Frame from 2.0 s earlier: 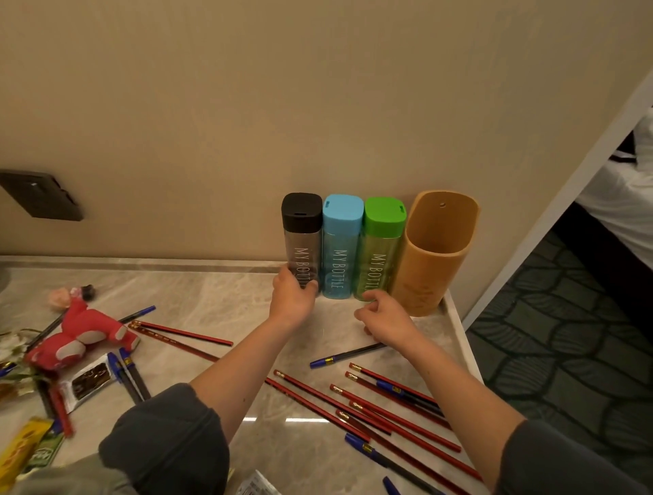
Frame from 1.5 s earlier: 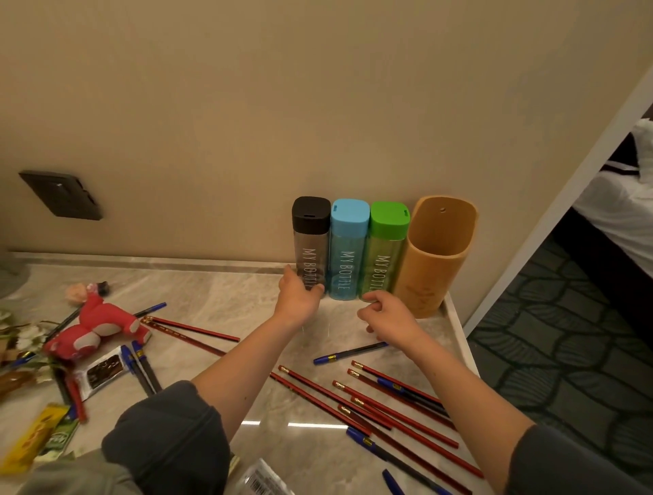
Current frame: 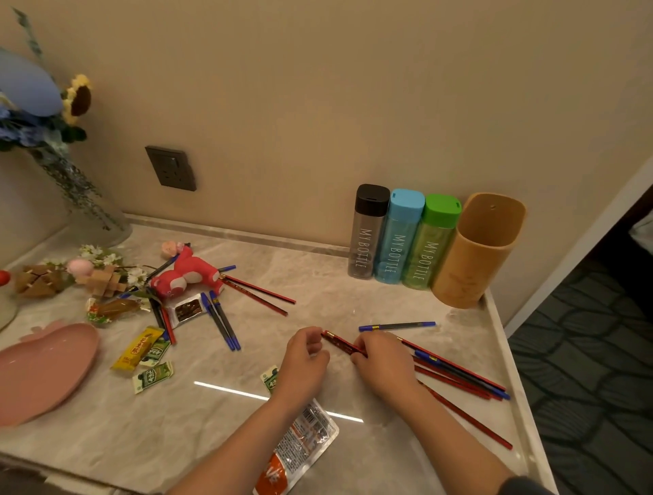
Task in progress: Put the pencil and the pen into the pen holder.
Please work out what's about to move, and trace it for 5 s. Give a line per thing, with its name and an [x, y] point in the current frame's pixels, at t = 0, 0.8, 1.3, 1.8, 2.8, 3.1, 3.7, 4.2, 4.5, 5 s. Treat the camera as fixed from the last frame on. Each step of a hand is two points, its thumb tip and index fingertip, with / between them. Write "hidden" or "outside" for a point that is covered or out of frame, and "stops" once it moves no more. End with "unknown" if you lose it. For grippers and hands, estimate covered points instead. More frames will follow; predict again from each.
pair of red pencils: [372, 362] [353, 328] [355, 328] [420, 251] [503, 217] [514, 237] stops
blue ballpoint pen: [397, 326] [397, 326] [395, 313] [442, 253] [507, 224] [498, 236] stops
bunch of two red pencils and a blue pen: [454, 368] [454, 368] [454, 368] [454, 368] [454, 368] [454, 368] [442, 367] [438, 366] [438, 366] [442, 323]
left hand: [324, 352]/[323, 328] [351, 290]/[362, 303] [358, 297]/[371, 301] [428, 222]/[437, 226] [498, 230]/[505, 224] [487, 240]/[484, 214] [415, 347]/[423, 331] [406, 363]/[414, 328] [407, 361]/[412, 325] [430, 293]/[431, 292]
right hand: [352, 347]/[353, 346] [392, 309]/[385, 307] [388, 309]/[383, 307] [439, 238]/[434, 232] [497, 231]/[500, 224] [497, 247]/[504, 227] [437, 361]/[438, 339] [440, 364]/[440, 356] [440, 368]/[437, 352] [441, 319]/[432, 317]

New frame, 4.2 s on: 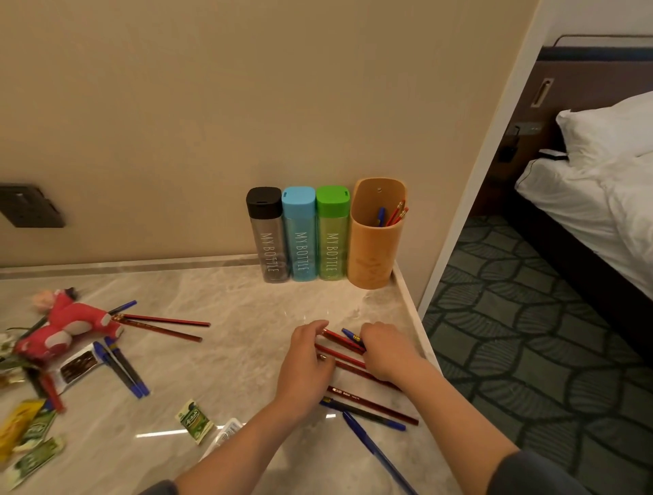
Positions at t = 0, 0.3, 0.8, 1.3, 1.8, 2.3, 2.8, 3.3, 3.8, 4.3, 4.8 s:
bunch of two red pencils and a blue pen: [362, 349] [362, 348] [351, 309] [380, 175] [374, 210] [374, 218] stops
bunch of three red pencils: [365, 382] [365, 382] [365, 382] [365, 382] [365, 382] [365, 382] [360, 374] [351, 374] [350, 362] [351, 355] [356, 354]
left hand: [328, 356]/[330, 319] [329, 353]/[328, 318] [334, 284]/[336, 281] [380, 152]/[385, 143] [371, 201]/[370, 198] [354, 267]/[345, 234] [328, 385]/[335, 344] [327, 381]/[323, 337] [316, 364]/[316, 323] [324, 347]/[323, 330] [328, 338]/[329, 333]
right hand: [361, 347]/[361, 339] [362, 351]/[358, 336] [349, 306]/[340, 306] [376, 177]/[369, 178] [378, 216]/[371, 213] [366, 272]/[370, 238] [347, 381]/[345, 354] [356, 380]/[352, 363] [350, 365]/[353, 352] [353, 356]/[354, 350] [347, 365]/[357, 363]

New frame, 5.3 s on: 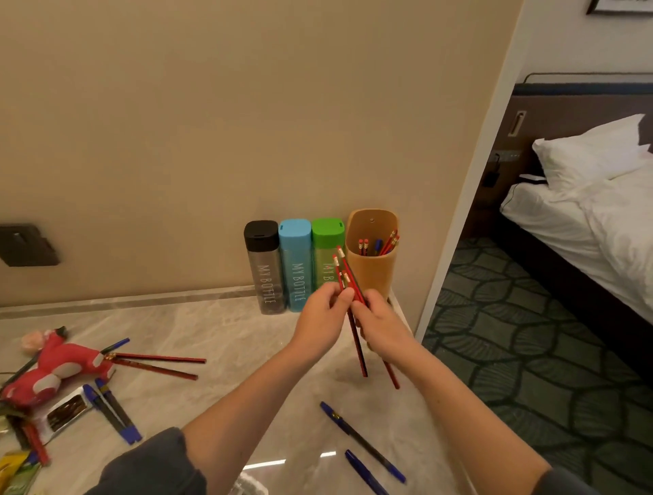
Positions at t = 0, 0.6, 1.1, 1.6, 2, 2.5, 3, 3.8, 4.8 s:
bunch of three red pencils: [359, 313] [372, 196] [362, 245] [364, 243] [364, 243] [364, 243] [364, 243] hidden hidden
blue and black ballpoint pen: [363, 442] [363, 442] [363, 442] [363, 442] [363, 442] [363, 442] [345, 433] [115, 435] [65, 435]
solid blue ballpoint pen: [367, 475] [367, 475] [367, 475] [367, 475] outside outside outside [57, 467] outside
left hand: [351, 289]/[354, 298] [370, 175]/[372, 184] [354, 225]/[356, 209] [343, 352]/[343, 330] [341, 464]/[341, 441] [317, 466]/[332, 474] [305, 450]/[315, 452] [103, 421]/[125, 408] [52, 417]/[79, 405]
right hand: [350, 296]/[343, 300] [368, 186]/[354, 183] [363, 235]/[360, 215] [360, 362]/[366, 331] [370, 487]/[376, 481] [342, 472]/[334, 466] [354, 443]/[355, 443] [152, 411]/[148, 416] [122, 399]/[140, 399]

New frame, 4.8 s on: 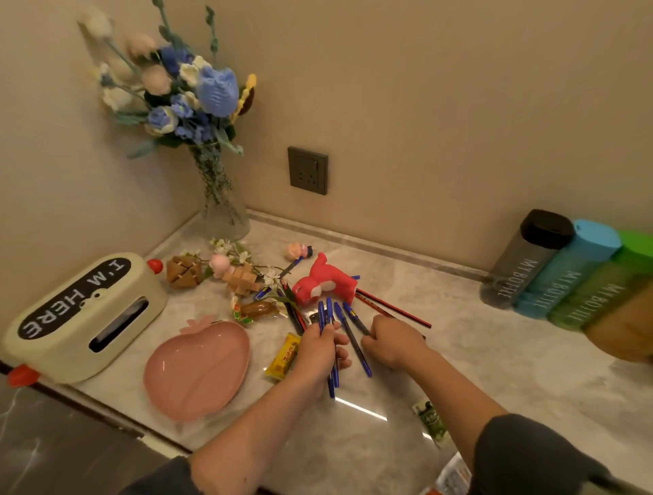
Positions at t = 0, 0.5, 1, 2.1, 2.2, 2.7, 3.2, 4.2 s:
blue and black ballpoint pen: [332, 342] [321, 343] [396, 322] outside outside hidden hidden hidden
solid blue ballpoint pen: [325, 349] [312, 352] [389, 330] outside outside hidden hidden hidden
pair of blue ballpoint pens: [357, 335] [357, 334] [413, 317] outside outside hidden hidden hidden
left hand: [327, 325]/[340, 323] [317, 324]/[330, 324] [396, 309]/[412, 313] outside outside outside [524, 238]/[535, 232] [320, 297]/[307, 266]
right hand: [364, 331]/[374, 337] [350, 340]/[360, 343] [416, 326]/[405, 335] outside outside outside [570, 249]/[561, 233] [337, 283]/[334, 260]

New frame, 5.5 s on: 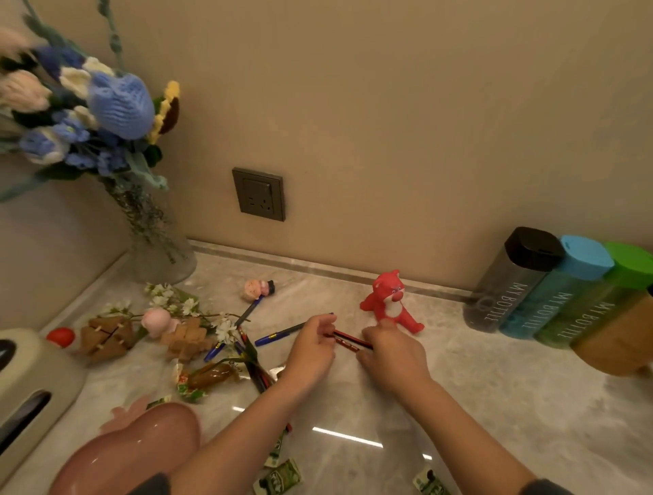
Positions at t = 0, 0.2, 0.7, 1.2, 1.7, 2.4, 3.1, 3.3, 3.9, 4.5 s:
pair of red pencils: [362, 346] [353, 347] [306, 345] [251, 357] [287, 325] [619, 345] outside outside hidden hidden
blue ballpoint pen: [291, 331] [291, 331] [291, 331] [295, 335] [309, 299] [545, 322] outside outside hidden hidden
left hand: [329, 339]/[336, 316] [324, 358]/[330, 335] [302, 317]/[315, 322] [242, 312]/[255, 315] [291, 291]/[301, 288] [595, 318]/[605, 312] outside outside outside [461, 327]/[452, 319]
right hand: [360, 344]/[364, 343] [361, 347]/[357, 343] [306, 335]/[310, 348] [297, 332]/[290, 330] [306, 296]/[297, 293] [592, 332]/[580, 331] outside outside outside [512, 332]/[509, 308]

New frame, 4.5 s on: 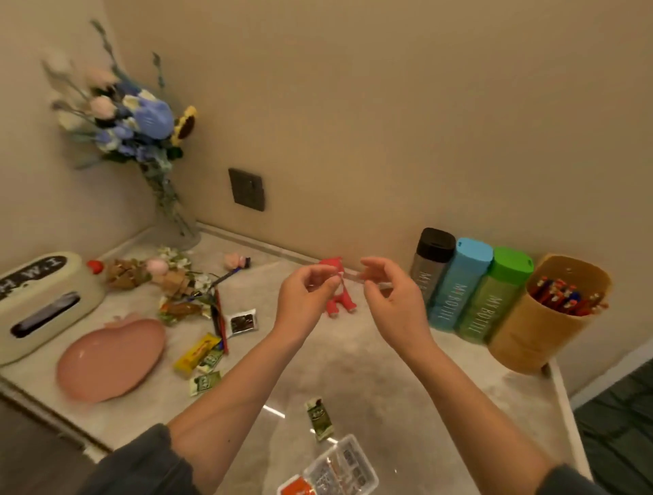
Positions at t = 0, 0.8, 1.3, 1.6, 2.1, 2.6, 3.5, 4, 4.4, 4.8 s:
white flower sprig: [191, 274] [191, 274] [190, 275] [196, 265] [185, 261] stops
bunch of a red pencil and a blue pen: [219, 320] [219, 320] [219, 320] [219, 320] [214, 318] [204, 292] [150, 283] [165, 269] [214, 265] [350, 290]
blue ballpoint pen: [216, 283] [216, 283] [216, 283] [216, 283] [216, 283] [216, 283] [213, 291] [208, 253] [242, 252] [379, 274]
left hand: [337, 279]/[335, 273] [183, 310]/[181, 295] [181, 304]/[190, 289] [197, 297]/[201, 285] [194, 297]/[198, 286] [199, 277]/[204, 282] [158, 265]/[168, 269] [184, 247]/[192, 248] [233, 243]/[246, 247] [375, 267]/[383, 283]
right hand: [367, 282]/[359, 261] [203, 310]/[204, 298] [211, 309]/[215, 289] [236, 281]/[230, 272] [208, 317]/[222, 312] [197, 291]/[210, 296] [206, 283]/[206, 285] [202, 238]/[201, 243] [237, 233]/[232, 233] [371, 252]/[366, 258]

